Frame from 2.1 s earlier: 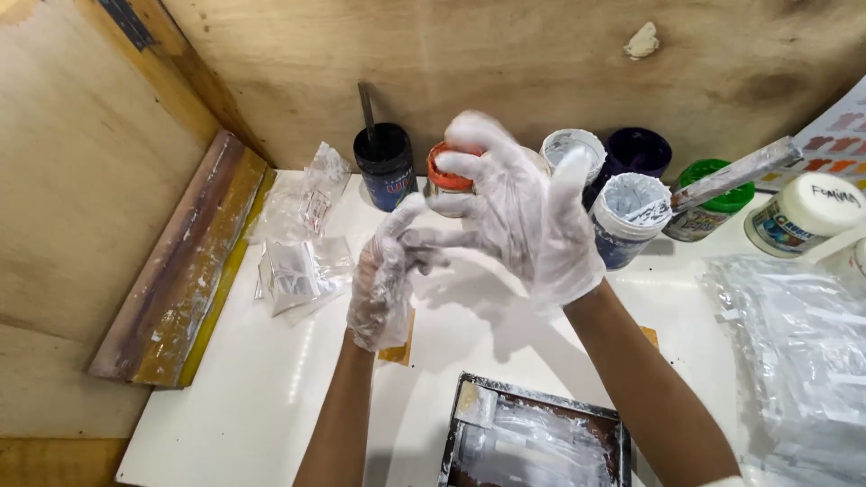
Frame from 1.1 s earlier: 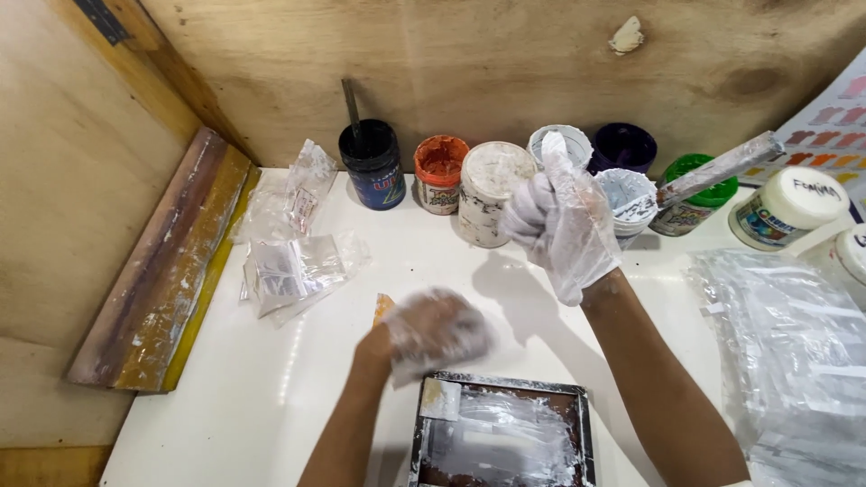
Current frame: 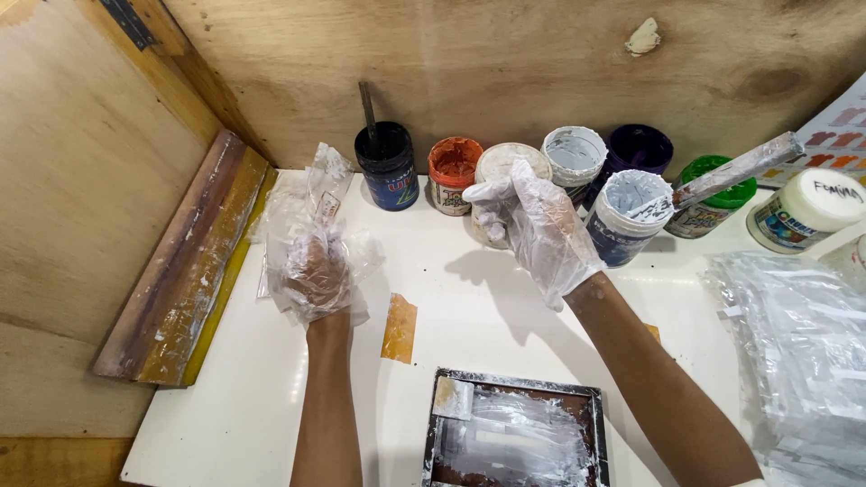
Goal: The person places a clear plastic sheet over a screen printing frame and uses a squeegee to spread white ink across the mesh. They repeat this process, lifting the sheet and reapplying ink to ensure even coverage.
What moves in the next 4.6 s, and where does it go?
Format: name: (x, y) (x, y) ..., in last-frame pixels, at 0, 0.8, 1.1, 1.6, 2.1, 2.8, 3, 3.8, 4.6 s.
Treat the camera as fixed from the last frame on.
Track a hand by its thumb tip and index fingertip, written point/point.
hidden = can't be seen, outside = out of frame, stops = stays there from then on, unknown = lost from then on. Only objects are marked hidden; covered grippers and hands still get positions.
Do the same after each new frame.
folded stack of clear plastic sheets: (314, 271) (336, 273) (347, 273) (362, 280) (374, 284) (323, 273) (326, 273) (329, 275) (317, 275)
left hand: (337, 252)/(315, 247) (355, 227)/(338, 233) (365, 224)/(359, 225) (383, 242)/(377, 240) (397, 246)/(390, 242) (184, 281)/(184, 263) (184, 280)/(160, 252) (336, 277)/(313, 253) (304, 270)/(292, 269)
right hand: (514, 168)/(482, 189) (441, 214)/(433, 239) (413, 235)/(413, 252) (425, 240)/(433, 229) (414, 249)/(411, 212) (427, 256)/(419, 255) (430, 264)/(420, 262) (434, 301)/(445, 290) (435, 266)/(431, 259)

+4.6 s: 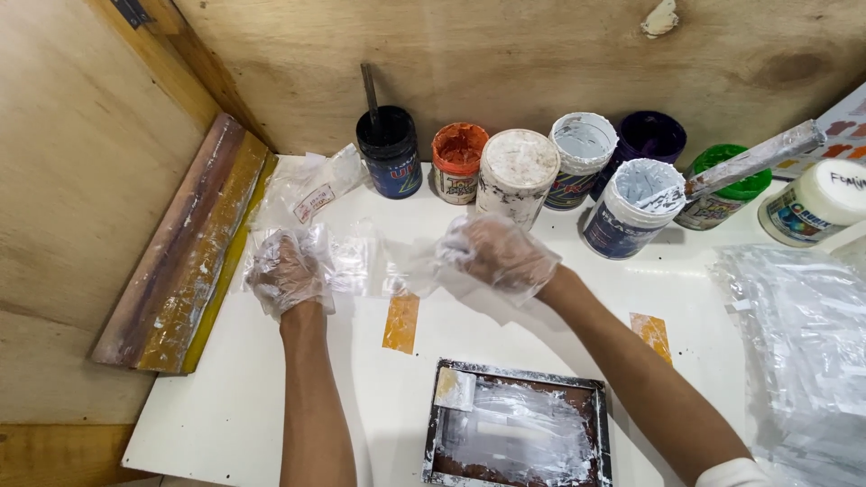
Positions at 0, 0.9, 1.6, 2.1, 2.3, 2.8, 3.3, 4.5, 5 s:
long clear plastic sheet: (406, 266) (444, 267) (463, 281) (470, 279) (472, 280) (513, 231) (523, 265) (526, 338) (528, 341)
left hand: (305, 258)/(293, 257) (434, 229)/(423, 230) (446, 232)/(437, 230) (448, 235)/(444, 234) (459, 244)/(453, 241) (462, 277)/(434, 198) (424, 281)/(424, 229) (435, 325)/(439, 285) (439, 329)/(441, 281)
right hand: (438, 256)/(434, 249) (488, 209)/(485, 218) (479, 247)/(462, 173) (494, 210)/(496, 175) (487, 199)/(492, 181) (567, 175)/(565, 180) (641, 215)/(634, 229) (632, 345)/(638, 338) (629, 349)/(635, 340)

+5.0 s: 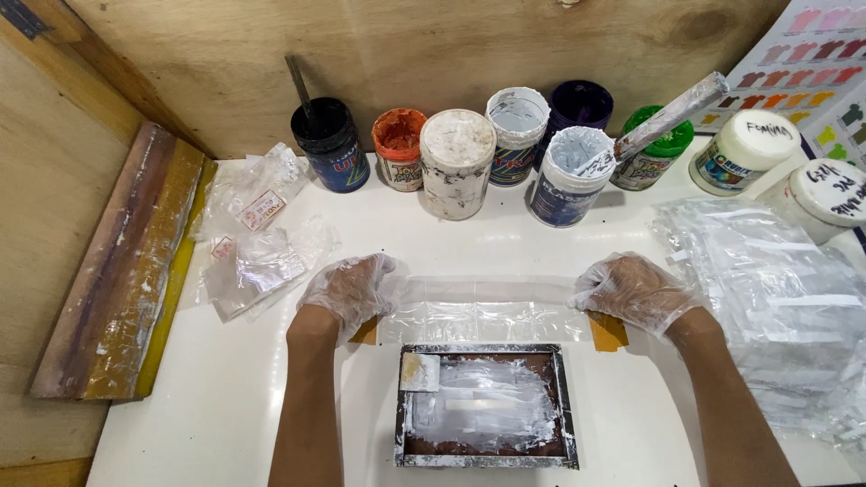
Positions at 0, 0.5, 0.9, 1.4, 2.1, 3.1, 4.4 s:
long clear plastic sheet: (483, 311) (482, 306) (486, 303) (485, 304) (484, 305) (556, 310) (556, 310)
left hand: (393, 310)/(392, 264) (388, 304)/(390, 269) (386, 293)/(381, 259) (382, 300)/(376, 260) (389, 305)/(374, 263) (378, 274)/(366, 261) (386, 219)/(368, 234)
right hand: (578, 305)/(585, 297) (592, 299)/(601, 298) (611, 253)/(613, 270) (567, 258)/(574, 255) (559, 272)/(561, 241) (634, 238)/(641, 234) (464, 362)/(466, 352)

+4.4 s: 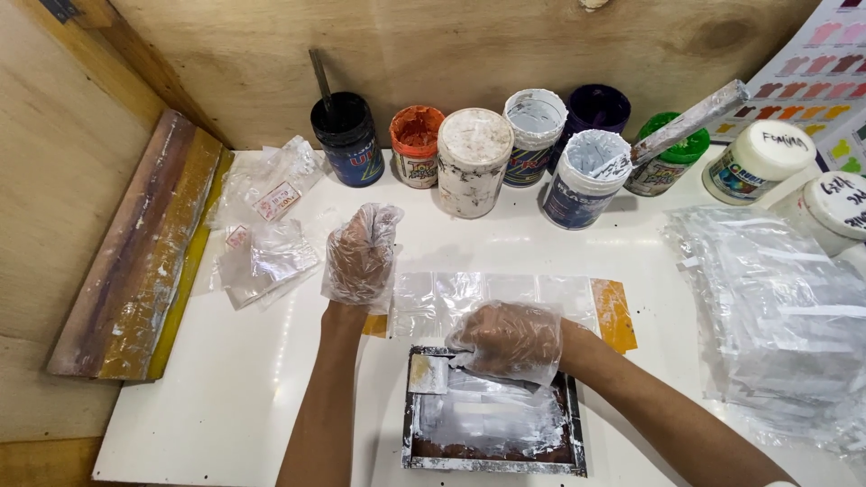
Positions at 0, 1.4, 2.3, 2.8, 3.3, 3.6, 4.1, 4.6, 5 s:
small black screen printing frame: (492, 409) (491, 272) (503, 293) (481, 290) (371, 263) (406, 286) (352, 278) (400, 305) (402, 308)
small ink-stained squeegee: (428, 373) (428, 373) (525, 237) (554, 198) (555, 188) (478, 190) (438, 189) (442, 221) (435, 232)
left hand: (404, 212)/(385, 227) (404, 259)/(391, 246) (420, 256)/(406, 251) (434, 250)/(416, 256) (343, 220)/(332, 218) (343, 270)/(337, 262) (311, 260)/(303, 251) (354, 284)/(339, 274) (355, 277)/(336, 263)
right hand: (473, 358)/(474, 349) (516, 228)/(536, 236) (524, 224)/(526, 205) (566, 179)/(560, 187) (558, 184)/(558, 183) (492, 182)/(490, 182) (448, 183)/(440, 183) (450, 211)/(444, 213) (439, 219)/(436, 223)

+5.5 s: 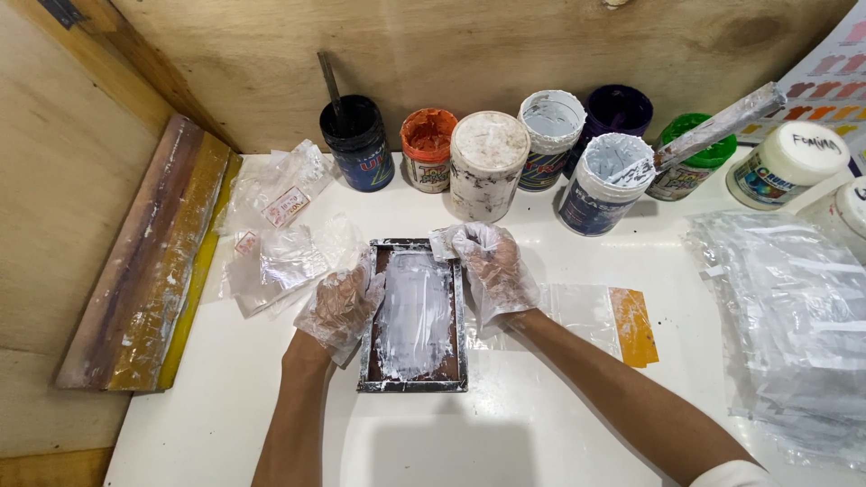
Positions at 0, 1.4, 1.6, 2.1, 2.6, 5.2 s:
small ink-stained squeegee: (447, 243) (469, 236) (467, 237) (463, 239) (450, 244) (405, 337)
left hand: (371, 285)/(356, 272) (346, 278)/(336, 277) (350, 280)/(336, 276) (357, 280)/(343, 273) (353, 279)/(323, 265) (375, 261)/(350, 242)
right hand: (447, 234)/(448, 240) (481, 226)/(475, 232) (478, 228)/(471, 235) (474, 228)/(466, 235) (467, 241)/(454, 254) (413, 332)/(407, 340)

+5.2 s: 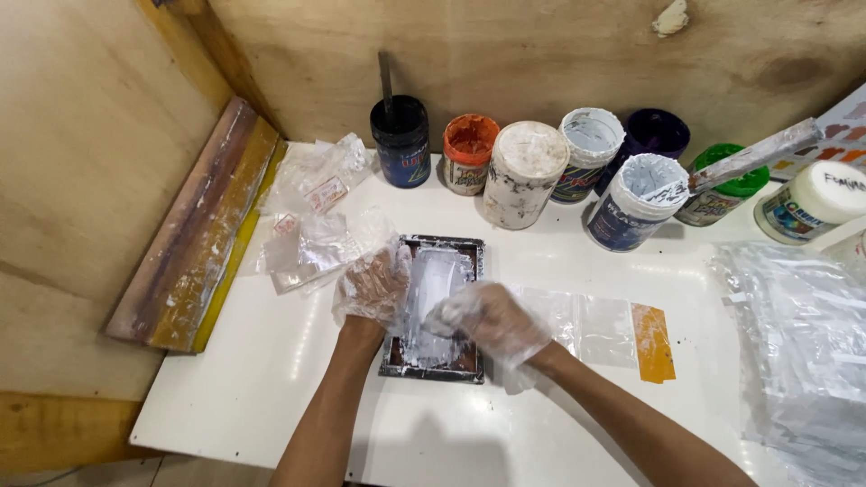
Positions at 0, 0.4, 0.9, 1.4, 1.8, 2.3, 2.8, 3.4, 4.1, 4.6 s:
small black screen printing frame: (436, 308) (438, 307) (435, 310) (410, 298) (369, 266) (371, 264) (375, 262) (389, 269) (448, 277) (481, 307)
small ink-stained squeegee: (438, 322) (482, 254) (493, 257) (500, 254) (491, 260) (491, 250) (503, 242) (526, 216) (550, 225) (534, 239)
left hand: (407, 252)/(385, 232) (403, 250)/(383, 239) (401, 257)/(381, 245) (370, 258)/(350, 254) (344, 221)/(328, 217) (342, 218)/(323, 211) (345, 218)/(326, 209) (356, 233)/(339, 231) (406, 235)/(394, 237) (434, 260)/(425, 254)
right hand: (447, 318)/(440, 325) (492, 250)/(492, 246) (507, 246)/(505, 253) (513, 239)/(509, 261) (502, 251)/(510, 254) (494, 238)/(491, 249) (510, 226)/(496, 230) (541, 209)/(537, 206) (564, 219)/(563, 218) (537, 240)/(535, 232)

